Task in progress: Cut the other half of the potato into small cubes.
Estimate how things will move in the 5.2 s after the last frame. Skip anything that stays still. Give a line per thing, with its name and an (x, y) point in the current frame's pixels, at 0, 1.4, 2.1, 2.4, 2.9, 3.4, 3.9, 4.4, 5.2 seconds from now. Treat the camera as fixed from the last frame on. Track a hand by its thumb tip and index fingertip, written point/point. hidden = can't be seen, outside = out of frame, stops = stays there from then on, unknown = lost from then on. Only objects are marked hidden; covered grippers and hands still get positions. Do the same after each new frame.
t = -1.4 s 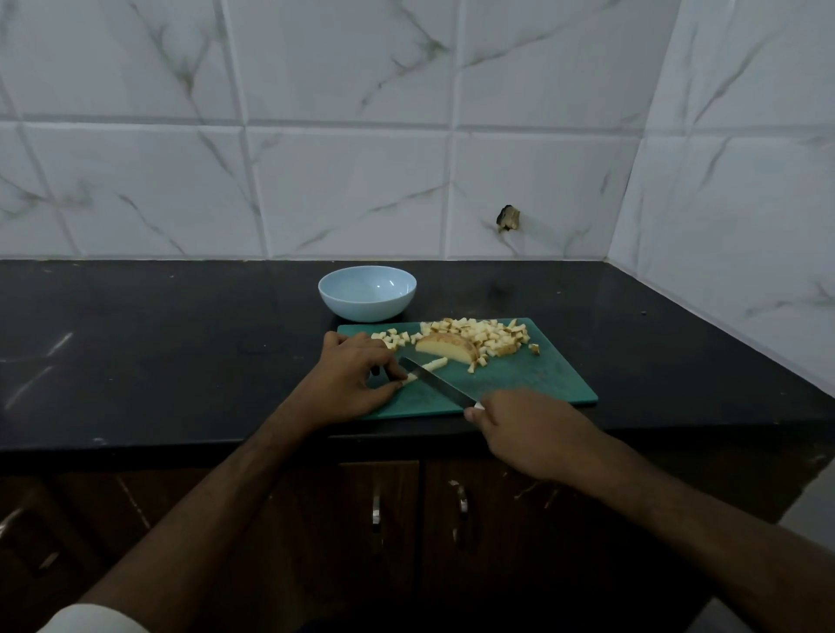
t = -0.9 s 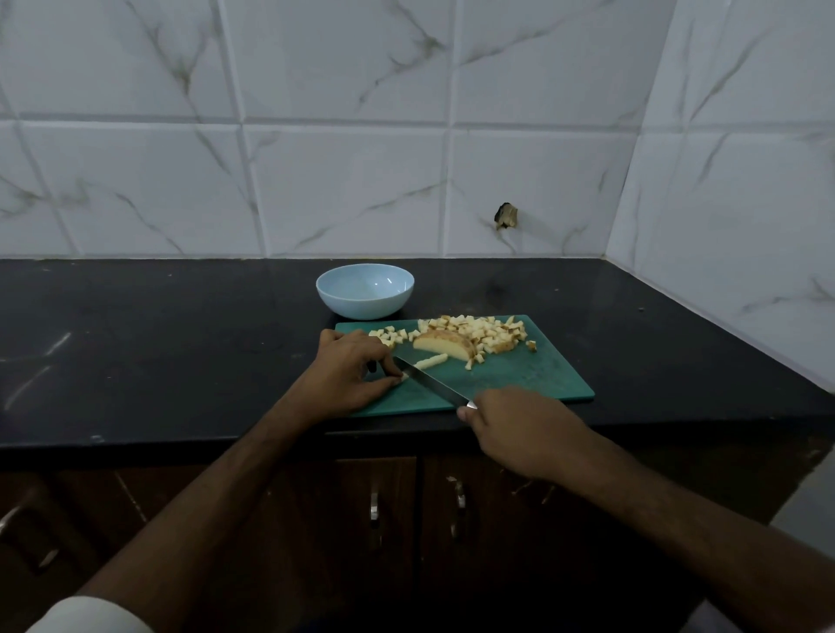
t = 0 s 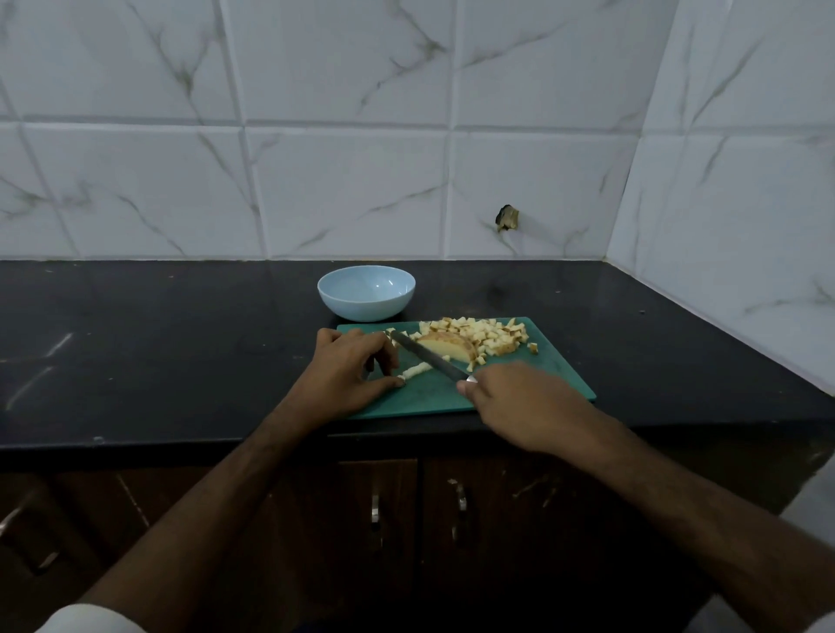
kitchen knife: (437, 360) (496, 290) (495, 289) (496, 289) (491, 290) (469, 365) (460, 360) (443, 352) (503, 408)
potato slice: (446, 348) (446, 348) (453, 347) (449, 348) (409, 371) (434, 375) stops
left hand: (403, 379)/(393, 367) (429, 346)/(422, 329) (438, 347)/(434, 339) (431, 345)/(437, 334) (401, 357)/(415, 345) (432, 383)/(426, 364) (439, 378)/(418, 365) stops
right hand: (461, 372)/(483, 400) (506, 316)/(510, 349) (505, 318)/(509, 349) (506, 317)/(510, 349) (501, 318)/(509, 349) (481, 378)/(505, 402) (471, 370)/(501, 390) (483, 365)/(492, 380) (526, 435)/(553, 454)

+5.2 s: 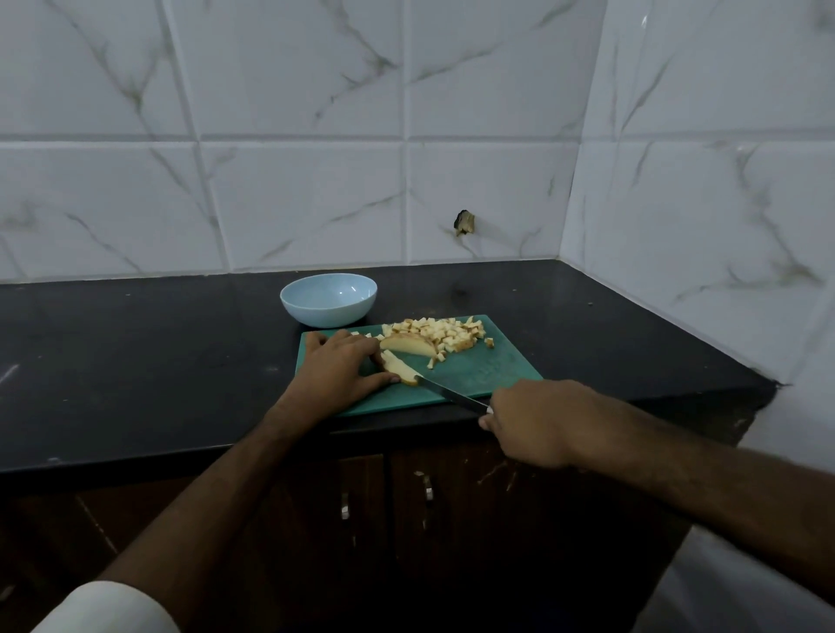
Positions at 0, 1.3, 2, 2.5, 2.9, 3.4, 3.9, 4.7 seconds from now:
kitchen knife: (457, 397) (421, 371) (427, 385) (450, 372) (446, 383) (436, 378) (431, 367) (416, 382)
potato slice: (399, 368) (401, 375) (398, 375) (400, 372) (392, 371) (390, 371) (387, 371) (379, 373)
left hand: (398, 374)/(379, 367) (387, 370)/(388, 348) (387, 370)/(389, 357) (388, 371)/(382, 366) (388, 371)/(372, 372) (381, 372)/(378, 366) (383, 373)/(373, 373) (374, 374)/(372, 378)
right hand: (478, 420)/(503, 436) (432, 381)/(460, 394) (441, 403)/(467, 419) (466, 380)/(489, 398) (458, 395)/(486, 418) (448, 390)/(476, 414) (445, 379)/(475, 398) (430, 400)/(456, 420)

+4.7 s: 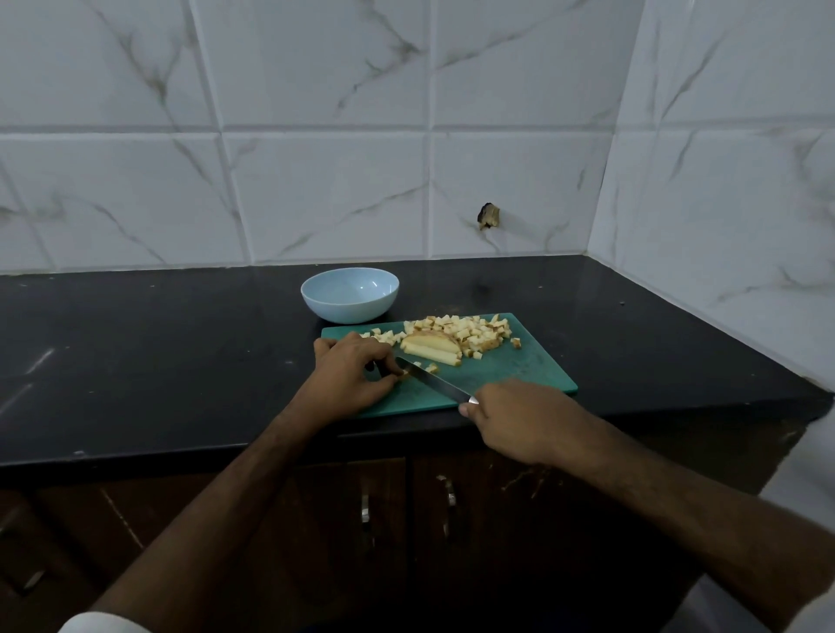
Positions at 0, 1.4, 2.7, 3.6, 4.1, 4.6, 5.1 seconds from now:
kitchen knife: (441, 385) (434, 390) (486, 284) (483, 284) (457, 342) (469, 378) (463, 380)
thin potato strip: (431, 356) (431, 356) (431, 356) (433, 361) (417, 372) (412, 374) (411, 374)
left hand: (396, 374)/(395, 379) (395, 379)/(381, 367) (391, 345)/(398, 337) (411, 365)/(405, 360) (394, 385)/(408, 373) stops
right hand: (455, 404)/(482, 425) (446, 409)/(475, 432) (497, 313)/(501, 342) (494, 313)/(500, 344) (477, 358)/(499, 383) (484, 392)/(509, 412) (478, 394)/(502, 413)

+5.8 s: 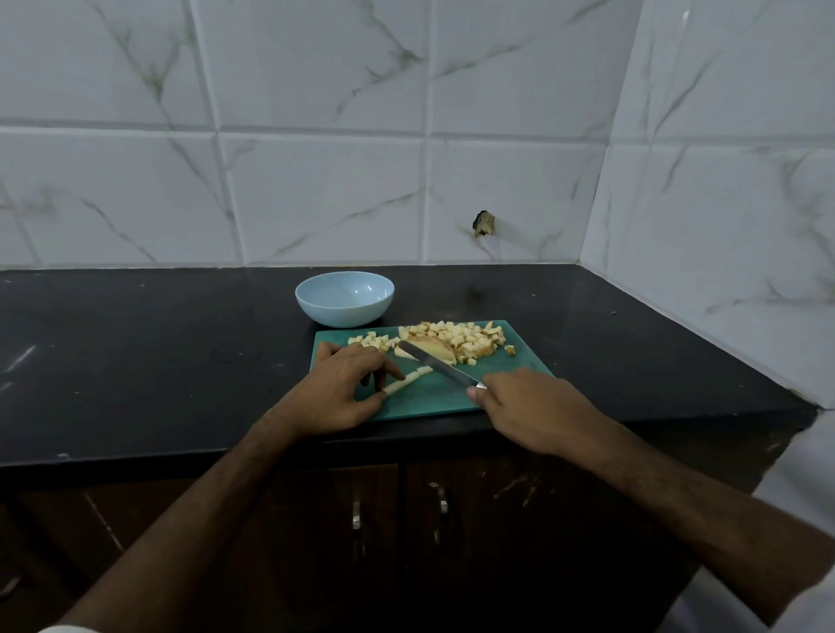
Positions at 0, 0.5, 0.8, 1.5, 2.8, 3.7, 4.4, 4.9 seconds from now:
kitchen knife: (447, 369) (443, 378) (438, 392) (434, 379) (426, 393) (459, 299) (456, 291) (457, 292)
left hand: (388, 393)/(402, 377) (388, 394)/(391, 385) (388, 396)/(387, 390) (389, 392)/(382, 390) (384, 390)/(378, 388) (431, 375)/(436, 364) (380, 348)/(388, 341) (409, 361)/(403, 353)
right hand: (465, 384)/(489, 410) (460, 392)/(485, 416) (454, 411)/(479, 431) (453, 396)/(477, 418) (442, 412)/(472, 438) (473, 323)/(489, 354) (468, 321)/(475, 351) (468, 321)/(475, 351)

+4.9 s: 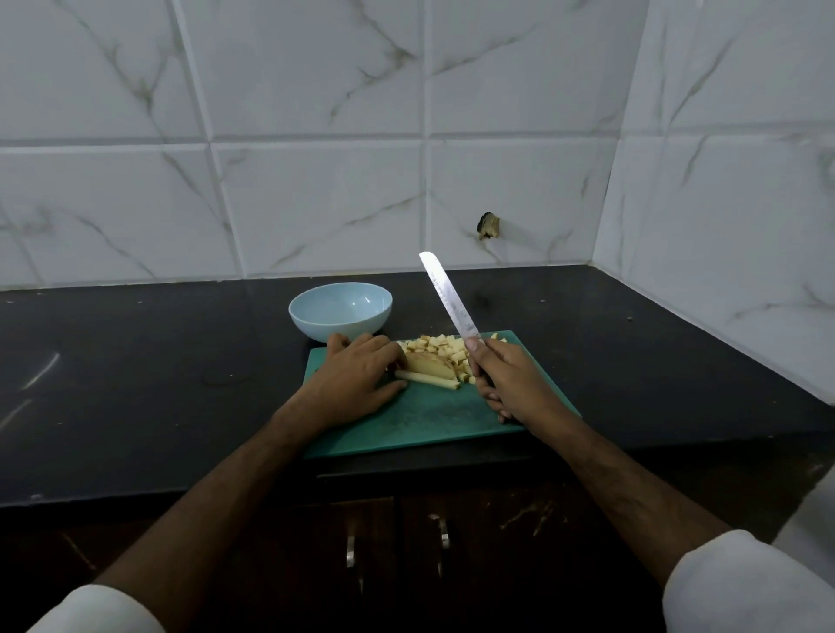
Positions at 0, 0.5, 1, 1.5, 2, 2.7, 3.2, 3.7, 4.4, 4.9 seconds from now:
kitchen knife: (455, 307) (453, 309) (466, 391) (472, 405) (458, 409) (451, 410) (441, 414) (435, 405) (429, 418) (427, 422)
thin potato strip: (427, 380) (414, 391) (413, 399) (411, 400) (409, 400) (400, 406) (399, 406) (395, 408) stops
left hand: (406, 381)/(401, 372) (390, 398)/(395, 385) (397, 407)/(401, 398) (391, 413)/(399, 401) (387, 416)/(398, 402) (383, 417)/(393, 404) (383, 418)/(390, 407) (385, 417)/(385, 410) stops
right hand: (468, 338)/(476, 371) (466, 340)/(474, 372) (488, 407)/(515, 429) (491, 423)/(517, 445) (475, 425)/(504, 453) (465, 423)/(494, 448) (457, 427)/(484, 451) (452, 421)/(478, 448) (445, 435)/(473, 461) (441, 442)/(470, 467)

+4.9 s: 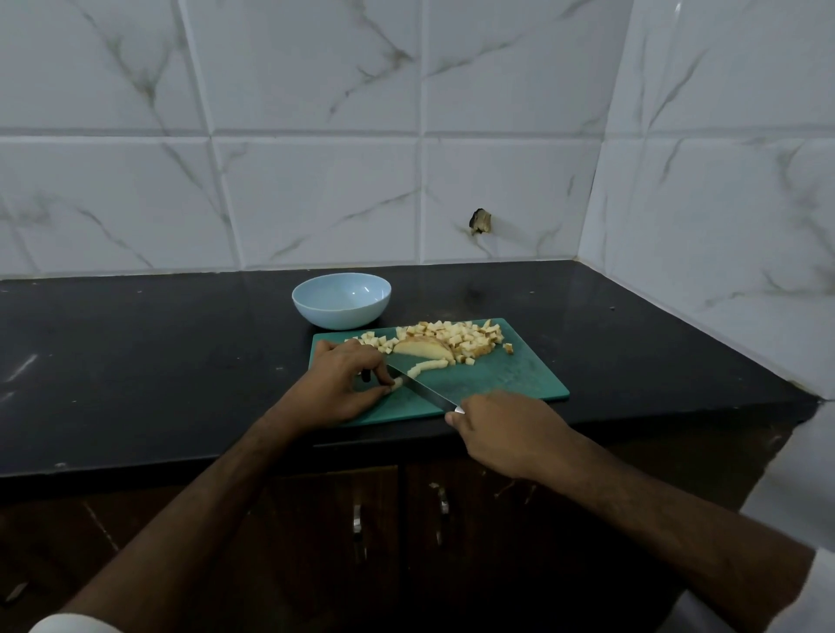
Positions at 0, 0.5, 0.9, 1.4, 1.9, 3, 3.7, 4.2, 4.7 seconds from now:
kitchen knife: (431, 394) (431, 398) (431, 394) (448, 366) (482, 284) (479, 283) (479, 283) (479, 284) (472, 286)
potato slice: (424, 348) (424, 348) (424, 348) (424, 348) (424, 348) (424, 348) (427, 349) (424, 350) (421, 378)
left hand: (393, 388)/(388, 387) (392, 390)/(386, 387) (390, 389)/(386, 385) (377, 376)/(379, 369) (430, 374)/(447, 354) (389, 343)/(395, 331) (408, 349)/(416, 338) (420, 356)/(417, 338) (405, 378)/(415, 371)
right hand: (443, 412)/(469, 434) (444, 414)/(471, 437) (445, 411)/(476, 436) (474, 381)/(500, 410) (491, 308)/(495, 338) (487, 314)/(492, 342) (487, 314)/(492, 343) (487, 314)/(490, 343) (480, 317)/(489, 346)

